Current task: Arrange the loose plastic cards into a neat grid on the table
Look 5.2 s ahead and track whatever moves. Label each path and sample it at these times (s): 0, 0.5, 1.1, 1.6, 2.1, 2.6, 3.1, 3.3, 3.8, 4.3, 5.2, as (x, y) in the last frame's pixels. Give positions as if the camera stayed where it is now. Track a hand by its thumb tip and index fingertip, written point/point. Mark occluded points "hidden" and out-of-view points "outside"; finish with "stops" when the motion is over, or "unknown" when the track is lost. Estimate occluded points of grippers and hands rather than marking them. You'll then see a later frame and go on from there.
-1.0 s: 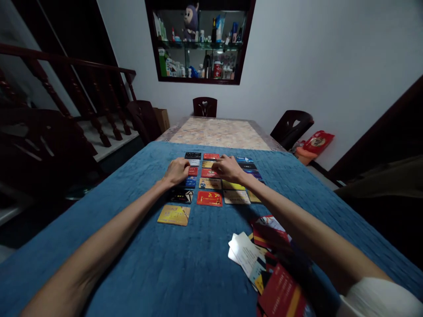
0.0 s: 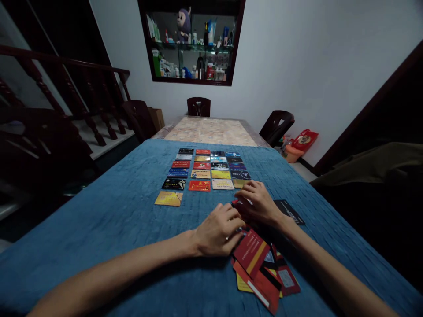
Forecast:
red card with gold stripe: (251, 252) (252, 244) (231, 221) (225, 223) (227, 217) (223, 208) (222, 206) (223, 206) (223, 205) (222, 202) (224, 200)
left hand: (242, 235)/(244, 231) (251, 279)/(258, 263) (229, 240)/(229, 228) (222, 238)/(219, 225) (216, 221)/(216, 223) (210, 207)/(216, 207) (207, 209)/(218, 201) (208, 210)/(219, 203) (208, 207)/(219, 201) (207, 202)/(218, 197) (210, 206)/(217, 190)
right hand: (237, 198)/(235, 198) (236, 205)/(236, 206) (235, 217)/(228, 214) (232, 226)/(227, 217) (234, 214)/(227, 213) (236, 207)/(228, 200) (236, 206)/(229, 199) (236, 206)/(229, 200) (236, 208)/(229, 200) (232, 207)/(227, 195) (237, 205)/(231, 191)

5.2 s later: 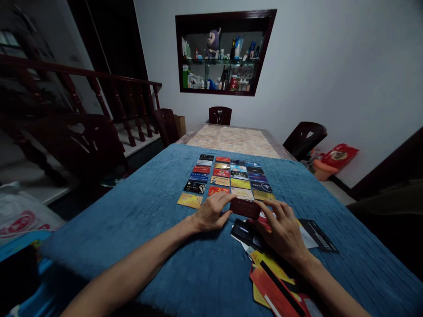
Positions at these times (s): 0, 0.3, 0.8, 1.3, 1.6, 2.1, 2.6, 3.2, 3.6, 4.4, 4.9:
red card with gold stripe: (245, 209) (241, 206) (226, 187) (205, 160) (197, 158) (194, 157) (195, 161) (195, 162) (195, 162) (197, 163) (201, 163)
left hand: (230, 212)/(238, 197) (229, 212)/(238, 195) (218, 195)/(228, 182) (202, 173)/(211, 162) (196, 166)/(203, 162) (195, 168)/(199, 164) (196, 170)/(199, 168) (196, 170)/(198, 170) (196, 170)/(197, 173) (196, 170)/(198, 171) (195, 170)/(198, 169)
right hand: (259, 216)/(253, 200) (256, 215)/(252, 199) (244, 198)/(239, 183) (223, 174)/(220, 164) (214, 170)/(212, 162) (209, 169)/(209, 163) (208, 172)/(209, 168) (208, 173)/(209, 171) (209, 174)/(209, 172) (209, 173)/(209, 173) (212, 172)/(209, 168)

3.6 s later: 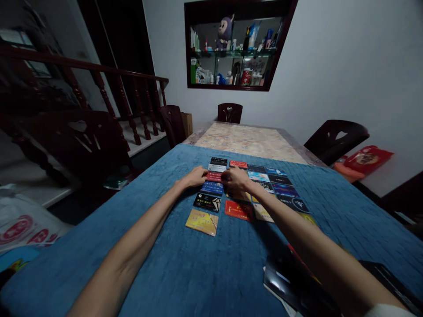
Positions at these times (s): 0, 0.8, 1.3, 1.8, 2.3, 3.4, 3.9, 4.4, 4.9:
red card with gold stripe: (214, 176) (216, 177) (220, 177) (228, 184) stops
glossy black card with QR code: (287, 284) (287, 284) (287, 284) (287, 284) (287, 284) (283, 282) (278, 272) (274, 256) (270, 243)
left hand: (207, 177)/(209, 180) (207, 178)/(210, 178) (206, 177)/(209, 176) (203, 173)/(208, 171) (224, 179)/(226, 182) (276, 299)/(283, 273) (264, 273)/(268, 262) (259, 249)/(263, 250) (248, 239)/(263, 233)
right hand: (223, 182)/(222, 180) (224, 181)/(223, 181) (227, 180)/(223, 175) (249, 181)/(242, 180) (279, 218)/(276, 220) (293, 271)/(284, 267) (293, 293)/(281, 270) (295, 263)/(281, 257) (294, 251)/(281, 239)

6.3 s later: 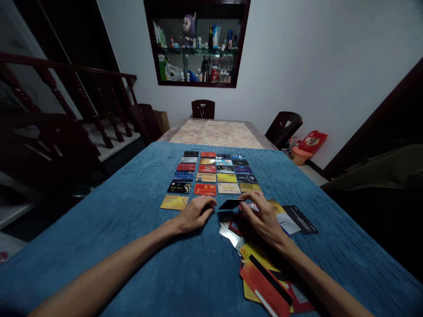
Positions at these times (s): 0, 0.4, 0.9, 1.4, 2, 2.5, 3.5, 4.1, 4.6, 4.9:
glossy black card with QR code: (230, 205) (226, 205) (219, 213) (220, 214) (222, 209) (223, 201) (234, 188) (231, 172) (228, 154) (226, 152)
left hand: (211, 209)/(216, 209) (212, 210)/(216, 207) (217, 215)/(219, 215) (211, 214)/(219, 214) (209, 207)/(215, 207) (210, 199)/(215, 196) (221, 195)/(229, 179) (220, 179)/(225, 167) (221, 160)/(222, 155) (220, 157)/(220, 154)
right hand: (243, 201)/(240, 202) (235, 203)/(230, 203) (222, 211)/(222, 212) (231, 208)/(224, 208) (234, 206)/(228, 204) (236, 204)/(229, 193) (243, 196)/(239, 180) (240, 178)/(234, 167) (236, 160)/(231, 154) (234, 157)/(228, 152)

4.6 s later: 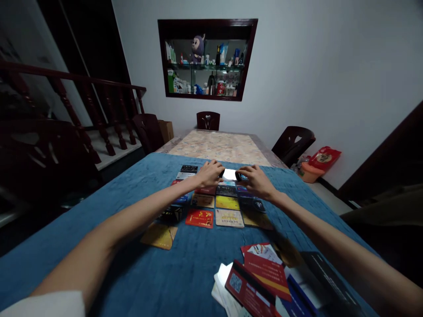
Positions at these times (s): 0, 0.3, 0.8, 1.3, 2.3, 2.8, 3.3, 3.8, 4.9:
dark red card with black stripe and QR code: (250, 290) (250, 290) (250, 290) (250, 290) (250, 290) (250, 290) (250, 290) (250, 290) (254, 269)
left hand: (221, 181)/(224, 174) (221, 175)/(222, 172) (219, 174)/(220, 172) (218, 176)/(219, 174) (218, 173)/(221, 174) (223, 174)/(224, 176) (229, 205)/(231, 204) (237, 269)/(242, 263) (238, 269)/(242, 273)
right hand: (240, 182)/(234, 173) (237, 176)/(231, 170) (234, 176)/(229, 171) (233, 178)/(229, 173) (235, 176)/(230, 173) (243, 175)/(238, 175) (250, 195)/(247, 198) (251, 245)/(249, 246) (255, 293)/(246, 271)

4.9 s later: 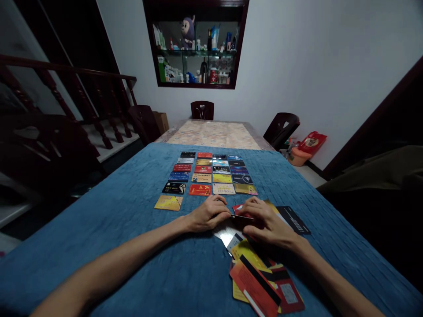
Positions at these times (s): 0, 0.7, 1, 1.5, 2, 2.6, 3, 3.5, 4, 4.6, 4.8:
dark red card with black stripe and QR code: (242, 221) (235, 209) (236, 208) (240, 206) (237, 211) (229, 211) (229, 210) (227, 206) (228, 207) (218, 203) (211, 203)
left hand: (230, 215)/(232, 220) (223, 209)/(231, 206) (223, 209)/(229, 207) (224, 212)/(230, 212) (225, 210)/(230, 203) (224, 211)/(230, 208) (218, 206)/(224, 205) (216, 204)/(222, 202) (217, 208)/(224, 202) (205, 211)/(213, 193) (198, 209)/(207, 194)
right hand: (240, 227)/(235, 217) (246, 215)/(237, 204) (246, 215)/(241, 210) (249, 205)/(247, 205) (239, 206)/(237, 206) (235, 211)/(233, 209) (238, 216)/(232, 204) (239, 212)/(232, 201) (239, 213)/(232, 199) (226, 211)/(222, 195) (218, 212)/(215, 196)

